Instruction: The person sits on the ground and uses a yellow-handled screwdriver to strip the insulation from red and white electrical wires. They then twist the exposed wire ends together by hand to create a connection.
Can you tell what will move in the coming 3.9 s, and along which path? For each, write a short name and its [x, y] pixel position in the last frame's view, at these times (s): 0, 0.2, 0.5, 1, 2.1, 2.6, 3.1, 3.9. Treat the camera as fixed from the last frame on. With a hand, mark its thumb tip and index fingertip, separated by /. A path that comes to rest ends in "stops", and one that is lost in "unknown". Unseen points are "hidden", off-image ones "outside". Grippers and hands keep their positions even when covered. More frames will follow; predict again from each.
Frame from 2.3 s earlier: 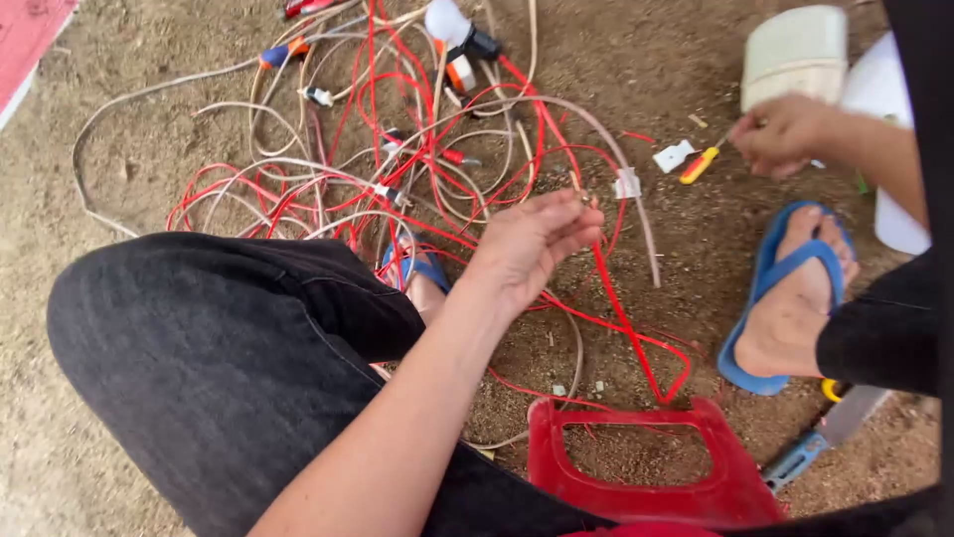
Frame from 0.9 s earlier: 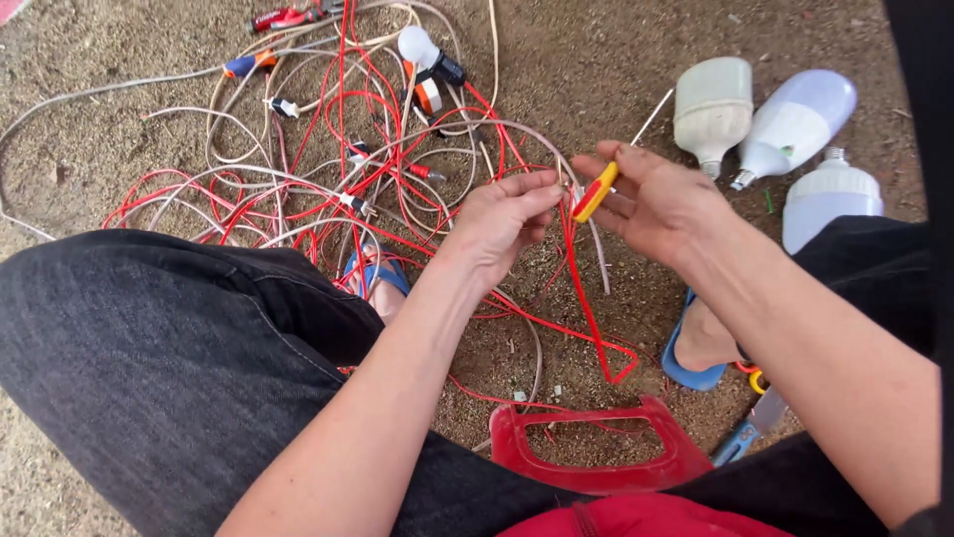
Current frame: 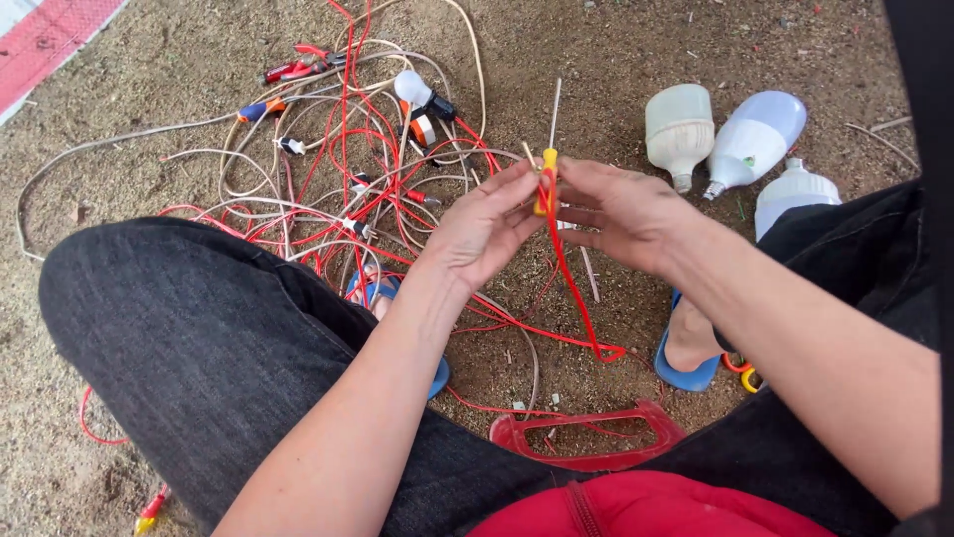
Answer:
yellow-handled screwdriver: [550, 155] [560, 146] [606, 135] [606, 173] [610, 191] [613, 199] [607, 199] [605, 203]
red twin-core wire: [574, 291] [575, 293] [568, 290] [559, 297] [552, 302] [553, 306] [543, 305] [541, 301]
left hand: [529, 185]/[538, 163] [532, 185]/[541, 166] [514, 181]/[524, 160] [506, 192]/[509, 172] [517, 196]/[517, 178] [518, 208]/[521, 185] [520, 208]/[516, 186] [516, 204]/[513, 190]
right hand: [564, 170]/[549, 170] [556, 162]/[547, 163] [627, 143]/[613, 143] [629, 179]/[610, 167] [621, 171]/[624, 198] [626, 173]/[628, 201] [614, 207]/[621, 194] [622, 179]/[618, 217]

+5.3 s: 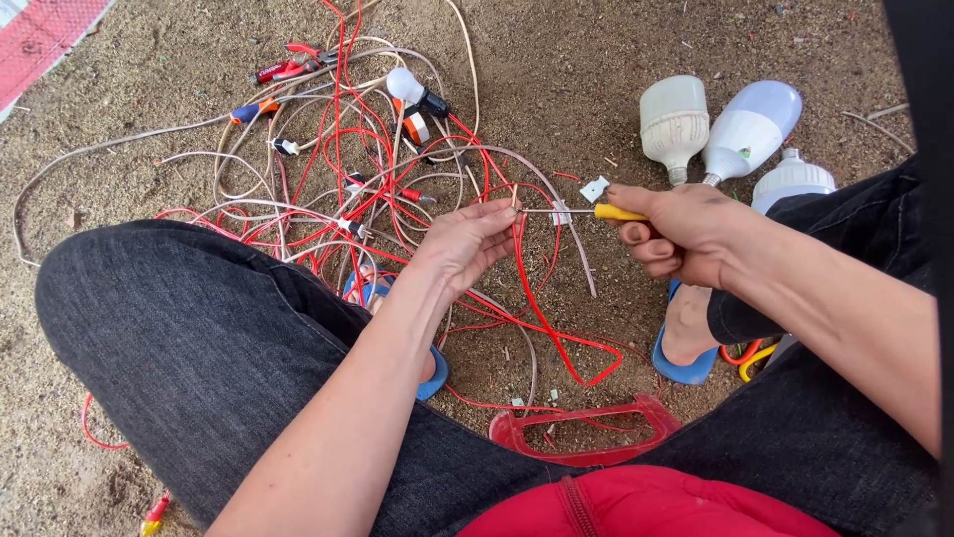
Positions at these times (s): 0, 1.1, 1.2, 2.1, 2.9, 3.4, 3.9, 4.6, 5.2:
yellow-handled screwdriver: [601, 210] [585, 171] [585, 163] [582, 168] [574, 170] [574, 168] [580, 216] [577, 244] [581, 174]
red twin-core wire: [535, 306] [554, 301] [550, 298] [537, 299] [543, 302] [547, 299] [547, 299] [556, 296] [540, 291]
left hand: [513, 214]/[512, 199] [556, 207]/[546, 195] [558, 211]/[550, 201] [559, 213]/[549, 208] [547, 214]/[552, 220] [546, 207]/[552, 216] [523, 184]/[526, 197] [518, 187]/[526, 191] [492, 192]/[506, 193]
right hand: [611, 187]/[612, 216] [550, 185]/[561, 191] [553, 177]/[568, 192] [554, 177]/[578, 199] [549, 187]/[569, 201] [550, 186]/[568, 201] [535, 223]/[546, 225] [542, 222]/[562, 240] [604, 175]/[585, 175]

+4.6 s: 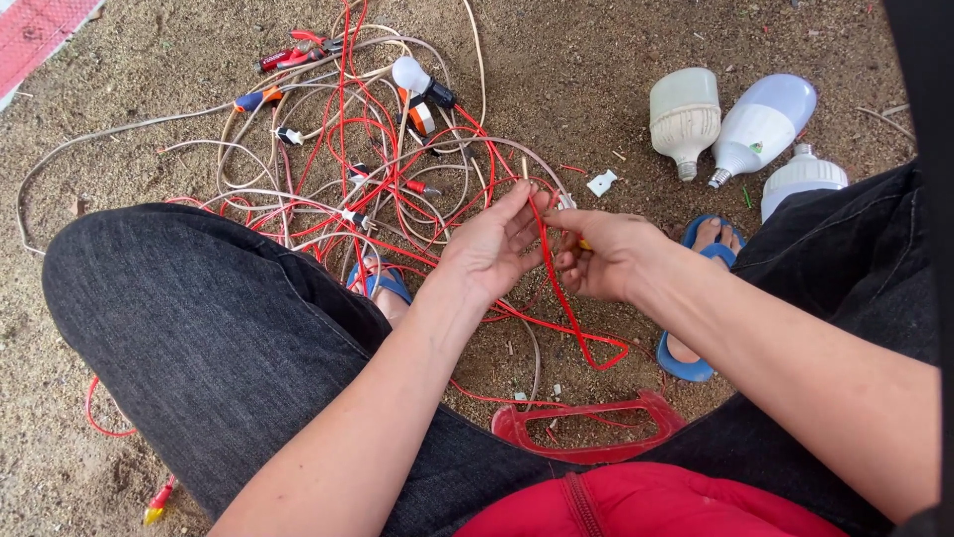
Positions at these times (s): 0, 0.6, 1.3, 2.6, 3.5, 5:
yellow-handled screwdriver: [583, 242] [591, 171] [589, 173] [596, 187] [594, 192] [583, 224]
red twin-core wire: [560, 294] [544, 288] [544, 288] [539, 296] [539, 297] [531, 306]
left hand: [524, 182]/[532, 187] [497, 187]/[511, 188] [499, 186]/[508, 186] [506, 195]/[514, 198] [500, 188]/[503, 194] [501, 200]/[503, 209]
right hand: [548, 218]/[567, 237] [614, 173]/[594, 172] [611, 169]/[592, 163] [606, 180]/[617, 195] [605, 179]/[611, 200] [598, 212]/[596, 234]

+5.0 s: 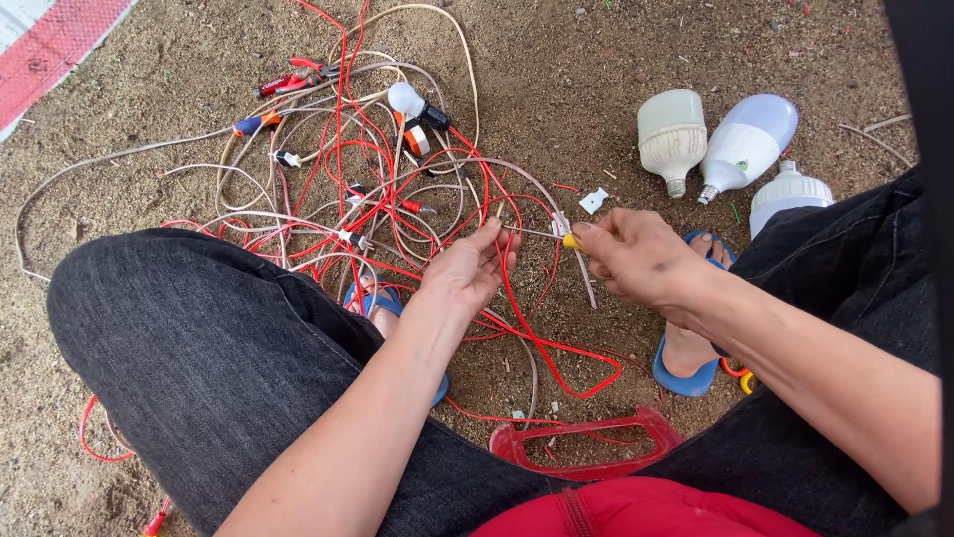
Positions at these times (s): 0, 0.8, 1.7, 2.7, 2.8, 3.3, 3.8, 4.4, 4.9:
yellow-handled screwdriver: [571, 240] [579, 228] [574, 241] [572, 230] [573, 230] [579, 216] [575, 225] [581, 219] [588, 203]
red twin-core wire: [525, 321] [529, 329] [527, 322] [553, 306] [554, 308] [584, 298] [577, 302] [568, 304] [565, 305]
left hand: [493, 218]/[495, 226] [495, 224]/[497, 235] [494, 217]/[498, 228] [520, 201]/[521, 188] [523, 200]/[524, 187] [512, 193]/[507, 187] [516, 198]/[512, 201] [535, 202]/[530, 201] [551, 218]/[545, 213]
right hand: [585, 229]/[583, 250] [579, 232]/[586, 233] [581, 223]/[575, 253] [537, 239]/[538, 237] [537, 239]/[539, 239] [543, 232]/[547, 230] [542, 238]/[548, 240] [546, 223]/[552, 226] [557, 199]/[562, 204]

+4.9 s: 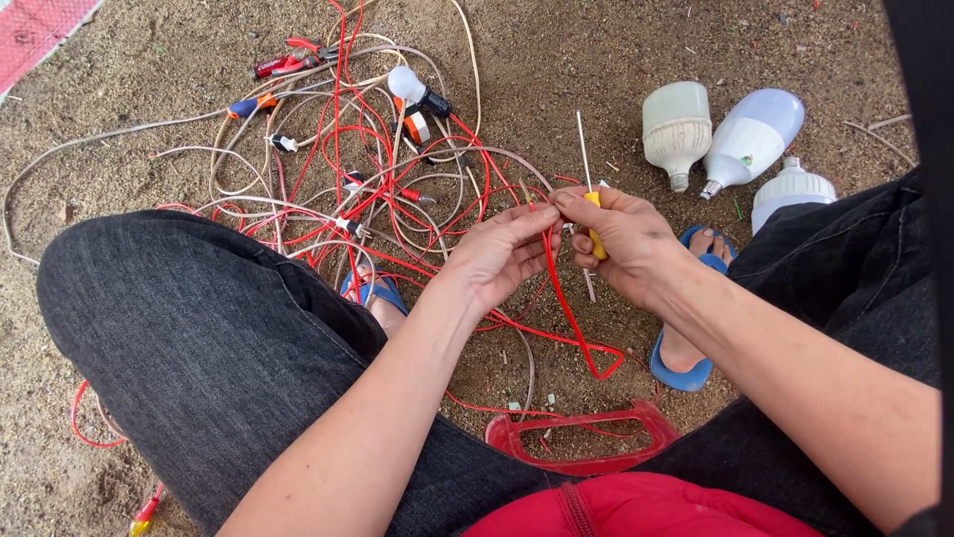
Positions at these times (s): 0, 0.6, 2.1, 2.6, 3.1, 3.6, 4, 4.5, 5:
yellow-handled screwdriver: [592, 198] [594, 201] [598, 207] [589, 226] [611, 225] [625, 248] [689, 230] [659, 285] [641, 296]
red twin-core wire: [565, 301] [566, 299] [566, 298] [580, 306] [603, 302] [618, 322] [651, 301] [623, 331] [613, 323]
left hand: [553, 213]/[546, 207] [552, 204]/[552, 203] [560, 203]/[550, 203] [549, 209]/[537, 208] [560, 215]/[554, 222] [580, 233]/[577, 239] [559, 224]/[561, 230] [578, 222]/[584, 220] [597, 194]/[606, 194]
right hand: [561, 193]/[565, 198] [563, 185]/[563, 195] [568, 186]/[566, 204] [549, 228]/[560, 232] [577, 222]/[580, 229] [593, 247]/[595, 262] [660, 221]/[661, 231] [638, 271]/[633, 282] [623, 287]/[617, 294]

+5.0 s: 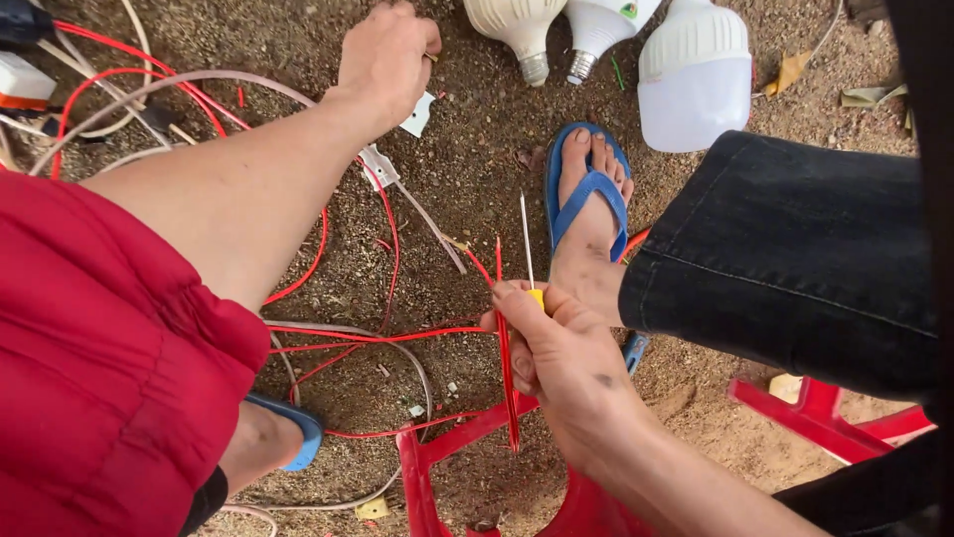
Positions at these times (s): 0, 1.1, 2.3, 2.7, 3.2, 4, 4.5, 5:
yellow-handled screwdriver: [535, 297] [477, 338] [439, 381] [434, 381] [446, 345] [427, 409] [383, 491] outside
red twin-core wire: [507, 365] [461, 468] [474, 480] [476, 485] [463, 491] [468, 506] outside outside
left hand: [414, 57]/[429, 51] [322, 265]/[338, 235] [358, 473]/[324, 372] [367, 476]/[348, 383] [399, 494]/[364, 431] [301, 439]/[264, 374] [199, 410]/[180, 370] [174, 433]/[173, 400]
right hand: [505, 293]/[498, 300] [417, 347]/[428, 340] [399, 410]/[411, 386] [408, 398]/[417, 377] [417, 360]/[421, 346] [381, 440]/[398, 402] outside/[357, 482] outside

